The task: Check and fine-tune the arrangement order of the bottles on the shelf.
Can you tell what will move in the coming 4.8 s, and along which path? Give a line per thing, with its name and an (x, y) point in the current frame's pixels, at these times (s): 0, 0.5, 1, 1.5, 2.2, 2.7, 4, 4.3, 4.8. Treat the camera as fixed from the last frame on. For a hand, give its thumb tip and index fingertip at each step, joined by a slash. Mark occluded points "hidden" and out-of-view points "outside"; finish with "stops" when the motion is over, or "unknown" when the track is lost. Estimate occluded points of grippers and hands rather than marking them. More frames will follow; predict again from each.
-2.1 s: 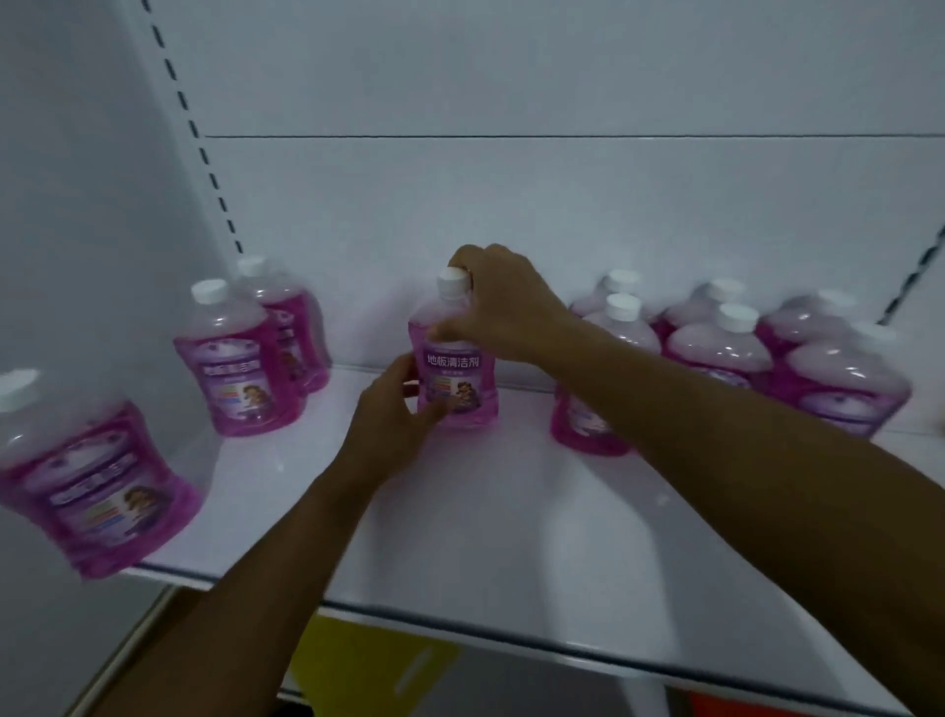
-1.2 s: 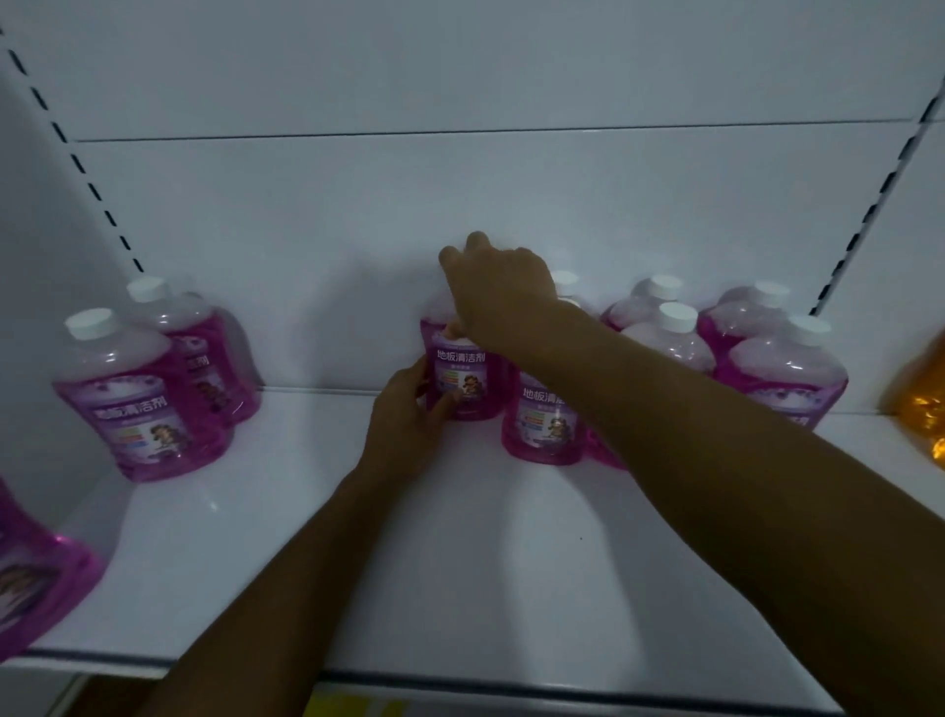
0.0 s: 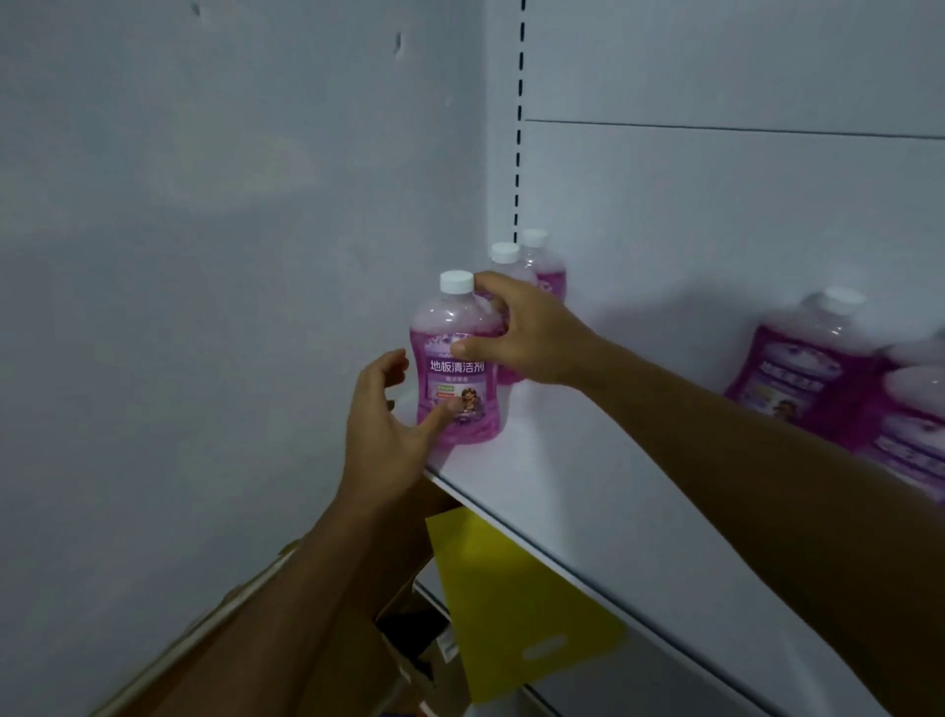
pink cleaner bottle with white cap: (456, 370) (710, 373) (778, 406) (779, 407) (777, 394) stops
pink cleaner bottle with white cap: (506, 278) (506, 278) (506, 278) (506, 278) (509, 315) (517, 311) (629, 285) stops
pink cleaner bottle with white cap: (542, 271) (542, 271) (542, 271) (542, 271) (542, 271) (542, 271) (542, 271) (530, 302) (597, 322)
left hand: (461, 400)/(416, 357) (702, 422)/(683, 376) (750, 452)/(737, 399) (750, 452)/(734, 405) (522, 360)/(486, 327) (523, 367)/(520, 333) (593, 362)/(588, 355) (499, 334)/(485, 322) (571, 346)/(578, 329)
right hand: (451, 348)/(457, 293) (720, 350)/(749, 299) (792, 387)/(837, 335) (788, 387)/(830, 327) (569, 313)/(587, 240) (530, 304)/(543, 255) (604, 286)/(634, 228) (516, 283)/(543, 238) (591, 273)/(623, 258)

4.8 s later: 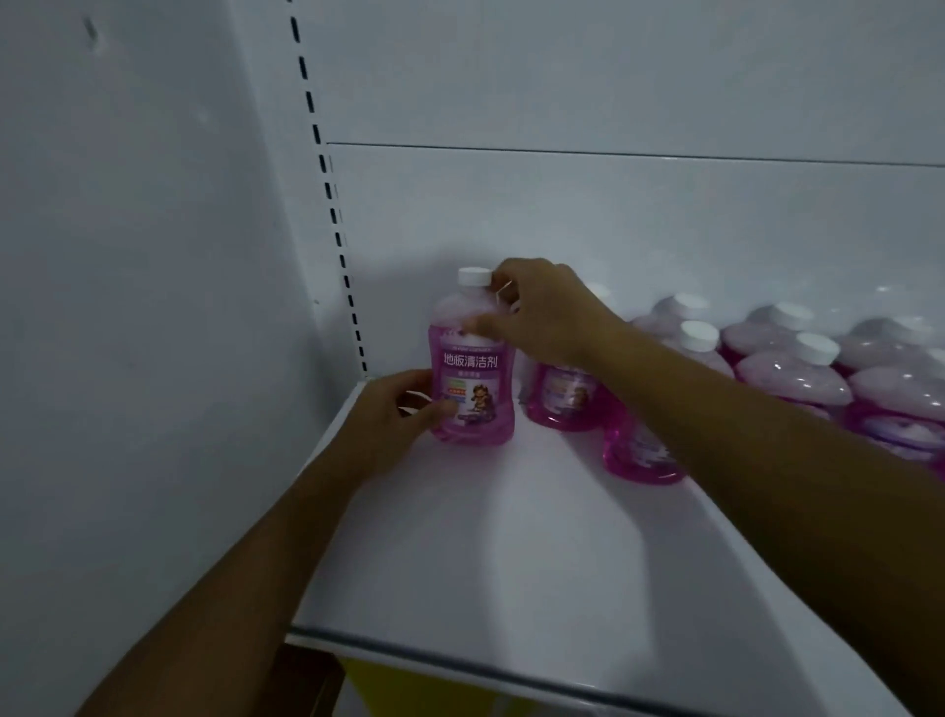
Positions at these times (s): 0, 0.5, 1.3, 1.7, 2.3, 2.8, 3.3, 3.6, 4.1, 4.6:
pink cleaner bottle with white cap: (472, 367) (561, 391) (571, 399) (610, 424) hidden hidden hidden hidden hidden hidden
left hand: (455, 402)/(456, 380) (546, 427)/(540, 397) (544, 442)/(517, 403) (749, 582)/(703, 511) outside unknown
right hand: (461, 322)/(486, 296) (563, 362)/(583, 319) (580, 377)/(601, 296) (910, 519)/(928, 398) unknown

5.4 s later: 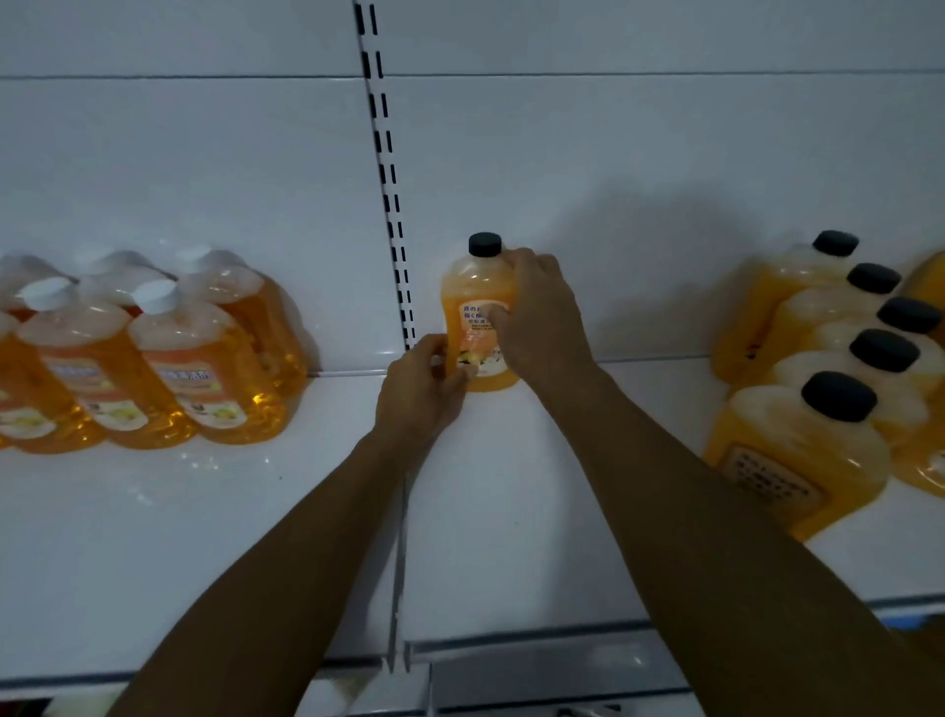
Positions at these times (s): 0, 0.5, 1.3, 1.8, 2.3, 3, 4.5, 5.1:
orange bottle with black cap: (481, 318) (481, 321) (482, 283) stops
orange bottle with black cap: (790, 466) (790, 466) (757, 477) (599, 419) (482, 361) stops
orange bottle with black cap: (871, 381) (871, 381) (871, 381) (871, 381) (871, 381) (871, 381) (594, 331) (560, 317)
left hand: (475, 358)/(455, 341) (512, 439)/(484, 379) (749, 555)/(681, 445) (591, 472)/(573, 418) (481, 391)/(455, 349) (523, 425)/(504, 412) (611, 377)/(602, 348) (620, 401)/(585, 353)
right hand: (488, 302)/(502, 252) (508, 368)/(531, 287) (815, 504)/(930, 418) (625, 390)/(662, 331) (499, 328)/(518, 288) (561, 366)/(587, 310) (610, 308)/(620, 267) (592, 291)/(597, 259)

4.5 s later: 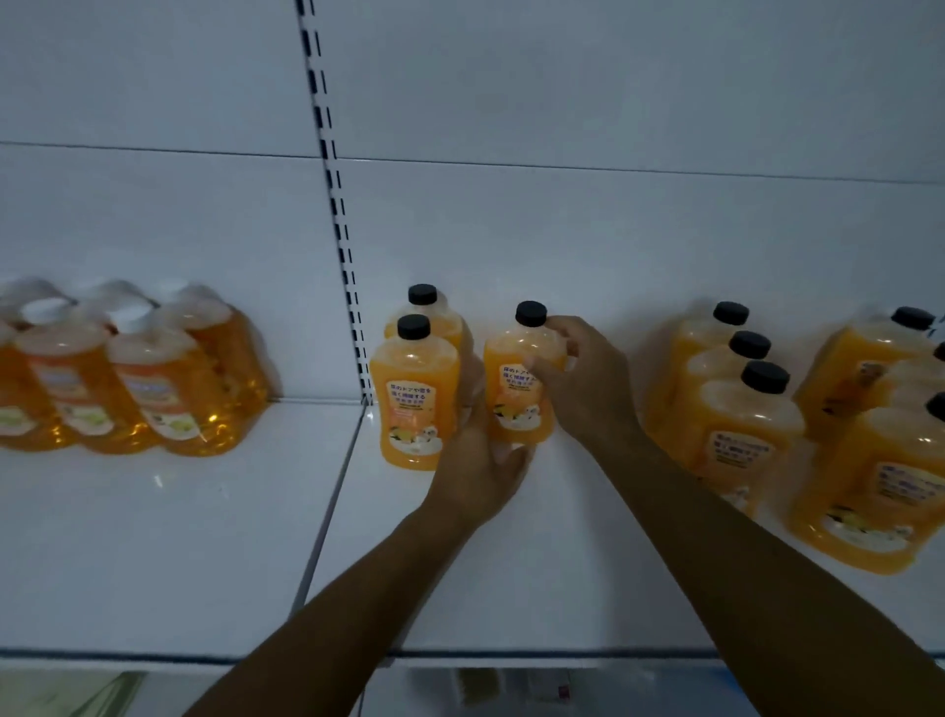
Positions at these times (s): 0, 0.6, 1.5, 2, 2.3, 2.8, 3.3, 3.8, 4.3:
orange bottle with black cap: (523, 377) (504, 363) (494, 315) stops
orange bottle with black cap: (738, 436) (738, 436) (738, 436) (732, 458) (681, 447) (515, 399) (509, 390) stops
orange bottle with black cap: (719, 373) (719, 373) (719, 373) (719, 373) (719, 373) (719, 373) (719, 373) (719, 373) (725, 416)
left hand: (522, 417)/(521, 391) (538, 441)/(513, 396) (603, 490)/(581, 432) (686, 501)/(673, 452) (637, 471)/(619, 440) (511, 452)/(513, 415) (519, 467)/(506, 408) (575, 489)/(563, 437) (681, 481)/(651, 409)
right hand: (527, 356)/(539, 321) (517, 340)/(524, 314) (639, 421)/(652, 393) (719, 443)/(781, 379) (665, 427)/(698, 372) (502, 378)/(529, 328) (498, 378)/(526, 331) (550, 400)/(580, 329) (706, 402)/(767, 334)

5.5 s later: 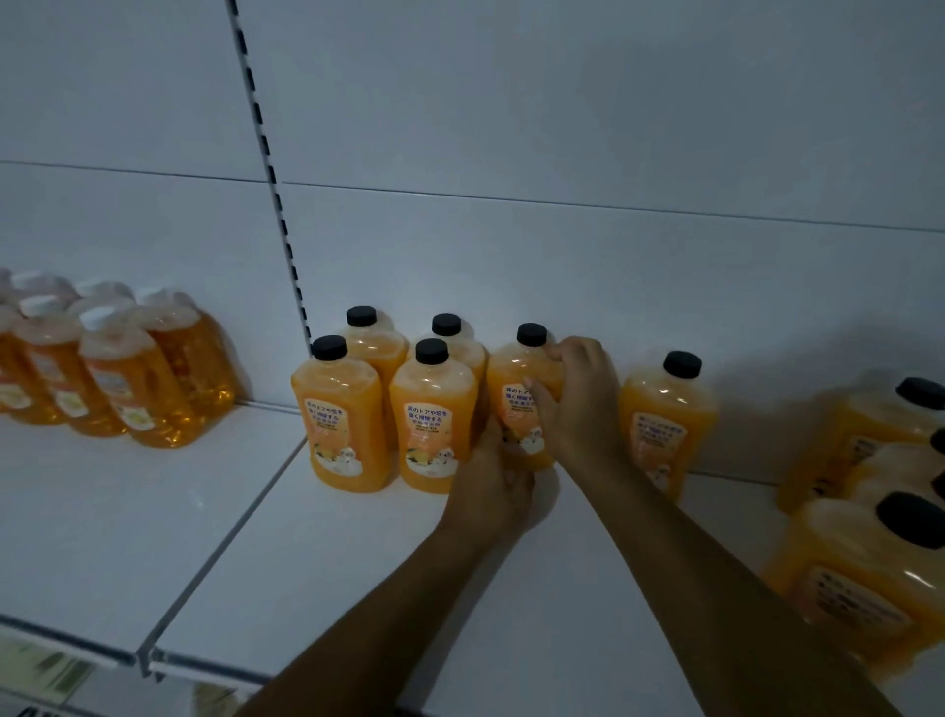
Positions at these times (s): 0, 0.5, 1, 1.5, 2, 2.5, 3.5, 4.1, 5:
orange bottle with black cap: (526, 399) (524, 401) (533, 354) stops
orange bottle with black cap: (663, 421) (663, 421) (663, 421) (638, 442) (523, 440) (524, 435) (516, 432) stops
orange bottle with black cap: (856, 591) (856, 591) (856, 591) (856, 591) (856, 591) (856, 591) (821, 570) (731, 520) (603, 411)
left hand: (530, 451)/(525, 396) (529, 479)/(504, 420) (610, 490)/(579, 432) (622, 492)/(622, 448) (497, 480)/(493, 449) (498, 499)/(488, 450) (777, 647)/(763, 548) (694, 588)/(726, 533) (664, 480)/(610, 407)
right hand: (527, 376)/(545, 349) (529, 377)/(547, 347) (629, 383)/(694, 323) (633, 427)/(663, 374) (523, 417)/(540, 364) (525, 422)/(547, 373) (861, 608)/outside (737, 513)/(791, 464) (613, 397)/(636, 355)

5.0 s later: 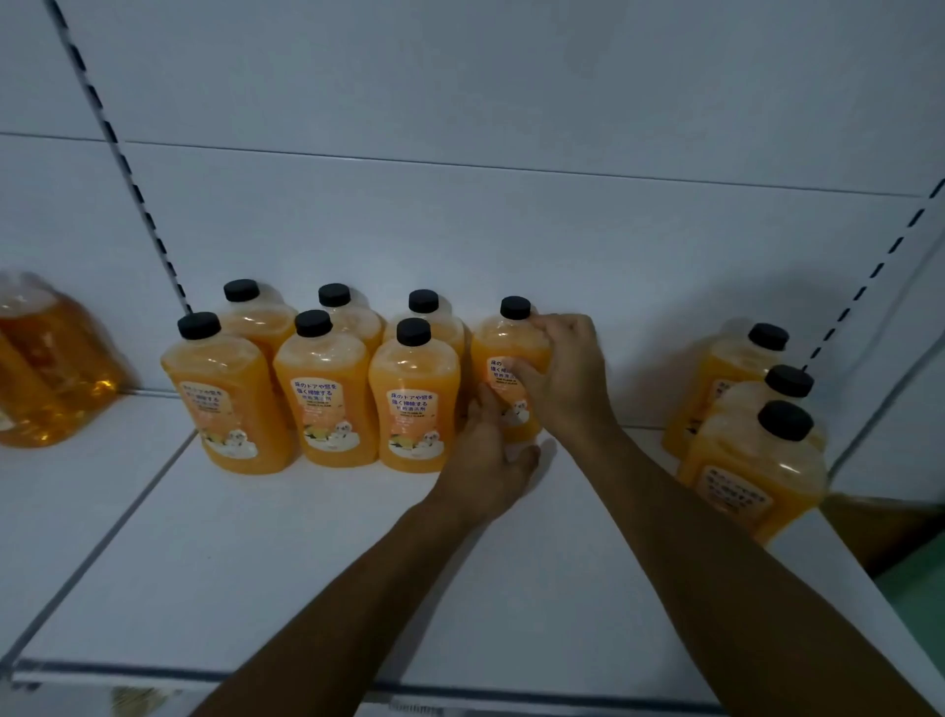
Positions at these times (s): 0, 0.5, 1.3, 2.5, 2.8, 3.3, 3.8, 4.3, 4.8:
orange bottle with black cap: (509, 373) (506, 371) (501, 323) stops
orange bottle with black cap: (756, 473) (756, 473) (753, 517) (517, 407) stops
orange bottle with black cap: (760, 399) (760, 399) (760, 399) (760, 399) (760, 399) (785, 476) (733, 456) (625, 404) (608, 383)
left hand: (551, 433)/(506, 368) (537, 480)/(514, 411) (690, 530)/(695, 490) (499, 453)/(488, 412) (536, 478)/(523, 459) (686, 503)/(669, 436) (681, 497)/(682, 445) (645, 472)/(612, 394) (636, 462)/(584, 384)
right hand: (508, 359)/(529, 316) (513, 369)/(556, 306) (750, 484)/(819, 426) (519, 392)/(541, 342) (521, 395)/(542, 339) (785, 439)/(827, 410) (713, 430)/(759, 380) (608, 385)/(637, 335) (595, 366)/(622, 325)

